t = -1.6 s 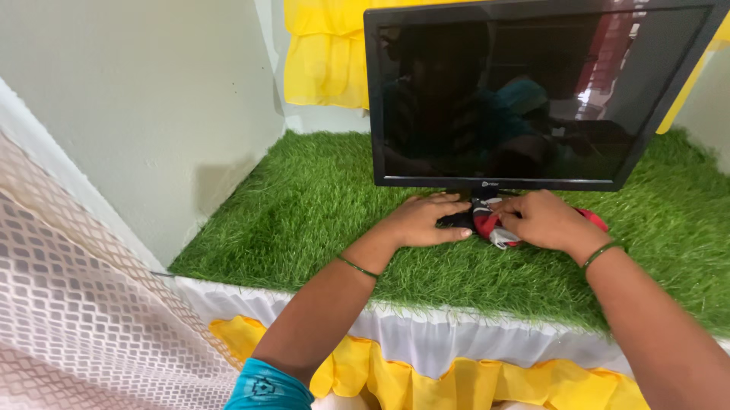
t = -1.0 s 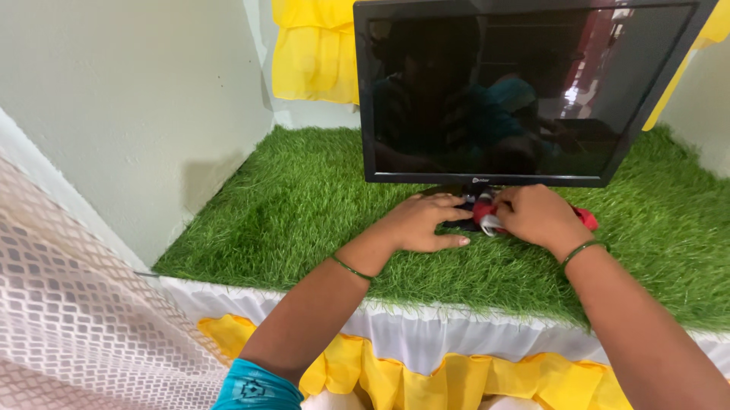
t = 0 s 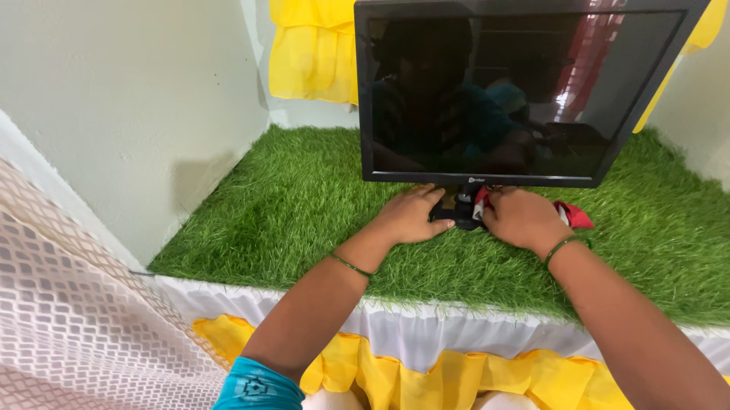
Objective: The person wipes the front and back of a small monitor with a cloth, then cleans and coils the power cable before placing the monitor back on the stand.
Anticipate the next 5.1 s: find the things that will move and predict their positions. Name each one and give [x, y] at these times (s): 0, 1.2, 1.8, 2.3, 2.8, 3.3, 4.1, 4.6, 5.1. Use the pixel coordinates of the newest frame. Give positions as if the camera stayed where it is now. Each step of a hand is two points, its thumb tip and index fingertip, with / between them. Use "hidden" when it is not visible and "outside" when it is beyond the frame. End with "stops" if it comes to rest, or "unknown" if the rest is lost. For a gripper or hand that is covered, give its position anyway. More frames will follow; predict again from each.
red, white and black patterned cloth: [488, 205] [513, 205] [515, 205] [449, 221] [453, 219] [473, 218] [465, 204] [470, 210] [462, 205]
left hand: [451, 225]/[439, 187] [441, 190]/[435, 178] [440, 192]/[438, 181] [444, 193]/[438, 181] [441, 212]/[442, 187] [444, 224]/[450, 202] [442, 220]/[448, 201] [448, 224]/[456, 200] [443, 212]/[438, 205]
right hand: [486, 210]/[494, 207] [429, 214]/[429, 206] [427, 214]/[419, 201] [448, 227]/[433, 214] [449, 221]/[438, 206] [475, 217]/[470, 205] [471, 205]/[474, 200] [482, 214]/[471, 203] [469, 214]/[458, 200]

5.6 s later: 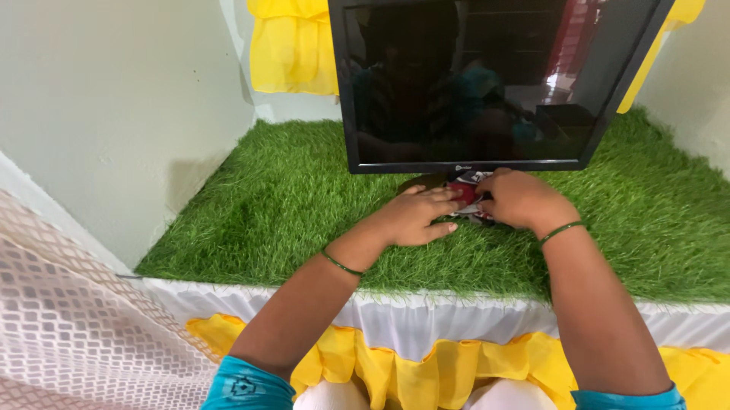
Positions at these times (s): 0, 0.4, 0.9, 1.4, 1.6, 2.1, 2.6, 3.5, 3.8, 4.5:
red, white and black patterned cloth: [470, 195] [474, 181] [534, 175] [471, 188] [464, 202] [431, 223] [438, 224] [474, 217] [451, 189] [455, 205]
left hand: [451, 230]/[459, 206] [443, 207]/[440, 184] [443, 208]/[429, 173] [433, 177]/[424, 168] [432, 174]/[424, 173] [423, 169]/[405, 196] [443, 183]/[431, 163] [454, 218]/[447, 213] [437, 183]/[440, 159] [441, 210]/[433, 201]
right hand: [482, 208]/[479, 193] [476, 188]/[479, 174] [470, 183]/[475, 179] [467, 188]/[483, 195] [460, 195]/[472, 195] [413, 205]/[419, 177] [422, 210]/[417, 191] [471, 212]/[462, 208] [461, 179]/[451, 164] [454, 210]/[448, 198]

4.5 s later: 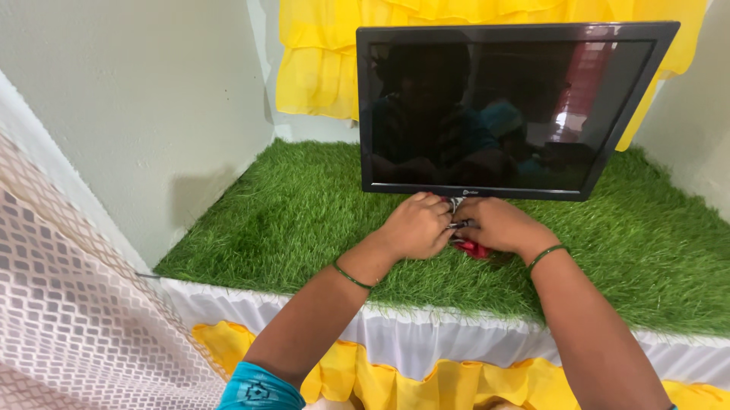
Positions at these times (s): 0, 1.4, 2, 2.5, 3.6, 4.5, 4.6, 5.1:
red, white and black patterned cloth: [463, 230] [476, 215] [455, 216] [443, 204] [453, 218] [591, 231] [592, 231] [612, 249]
left hand: [449, 234]/[441, 225] [453, 239]/[458, 225] [440, 201]/[437, 205] [423, 206]/[421, 205] [434, 221]/[449, 217] [497, 249]/[511, 240] [487, 224]/[499, 215] [379, 137]/[347, 117]
right hand: [462, 235]/[456, 223] [487, 222]/[490, 220] [458, 237]/[469, 226] [435, 229]/[430, 203] [471, 223]/[458, 221] [613, 245]/[612, 250] [597, 245]/[614, 245] [456, 179]/[465, 148]

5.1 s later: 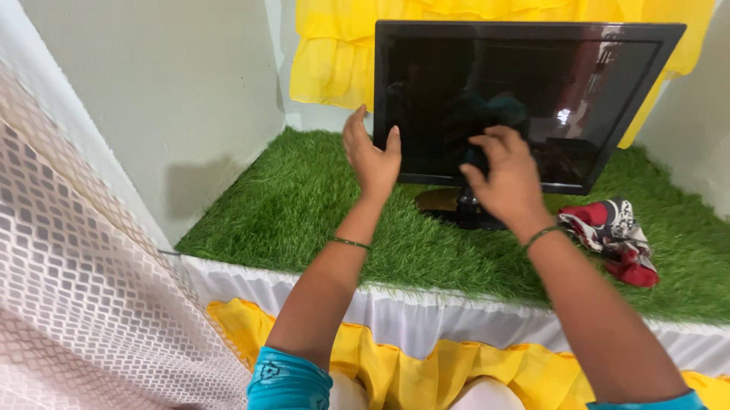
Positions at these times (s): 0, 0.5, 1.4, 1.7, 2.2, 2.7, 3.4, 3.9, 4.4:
black computer monitor: [508, 109] [505, 108] [560, 165] [591, 174] [603, 167] [579, 160] [502, 107] stops
left hand: [392, 127]/[363, 106] [388, 134]/[389, 118] [529, 195]/[542, 180] [537, 182]/[537, 163] [499, 145]/[477, 131] [464, 121]/[442, 117] [399, 117]/[368, 119] [401, 121]/[372, 124] [402, 123]/[359, 112]
right hand: [465, 169]/[475, 139] [404, 176]/[438, 119] [512, 205]/[571, 157] [550, 236]/[594, 190] [642, 250]/[668, 210] [655, 240]/[668, 210] [590, 125]/[618, 90] [585, 132]/[613, 99] [599, 141]/[646, 114]

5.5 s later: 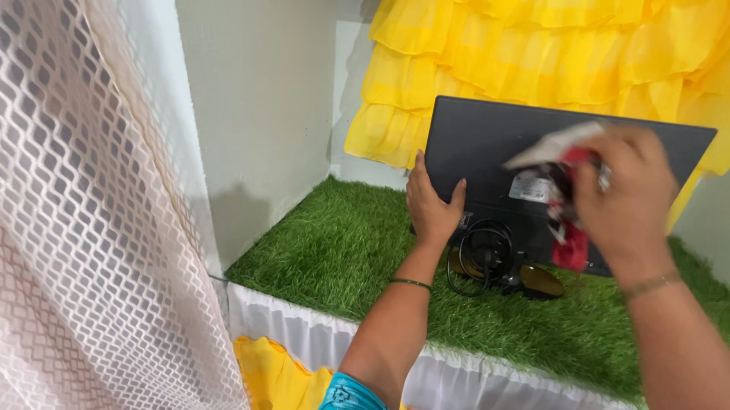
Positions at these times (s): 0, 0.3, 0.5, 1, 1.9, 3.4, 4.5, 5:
red, white and black patterned cloth: [566, 182] [481, 139] [467, 140] [453, 132] [451, 127] [572, 139] [573, 185] [515, 201]
left hand: [463, 183]/[417, 152] [462, 184]/[417, 153] [459, 187]/[417, 157] [459, 186]/[419, 163] [471, 197]/[446, 162] [459, 198]/[474, 167] [454, 200]/[470, 168] [436, 196]/[422, 165]
right hand: [593, 163]/[590, 152] [455, 158]/[449, 144] [442, 174]/[425, 150] [424, 164]/[421, 130] [424, 167]/[422, 129] [531, 160]/[553, 123] [537, 207]/[557, 177] [509, 226]/[505, 202]

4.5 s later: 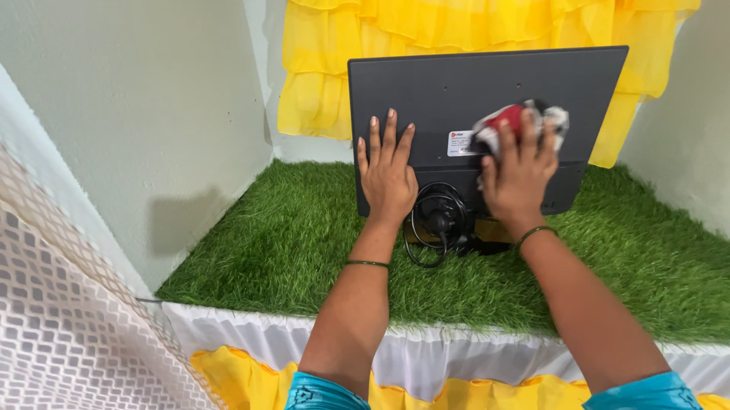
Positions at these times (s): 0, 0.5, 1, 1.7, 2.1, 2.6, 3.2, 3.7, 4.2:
red, white and black patterned cloth: [517, 129] [461, 155] [392, 151] [458, 165] [544, 171] [497, 166] [497, 169] [521, 155] [480, 169]
left hand: [401, 163]/[412, 126] [380, 162]/[360, 131] [368, 160]/[356, 129] [398, 169]/[398, 147] [402, 164]/[404, 148] [453, 181]/[452, 168] [466, 200]/[460, 180] [465, 196]/[459, 183] [447, 178]/[444, 175]
right hand: [487, 157]/[503, 122] [461, 182]/[452, 157] [387, 181]/[383, 162] [463, 173]/[455, 163] [553, 156]/[548, 168] [488, 194]/[487, 172] [482, 196]/[484, 174] [495, 184]/[512, 149] [468, 215]/[462, 186]

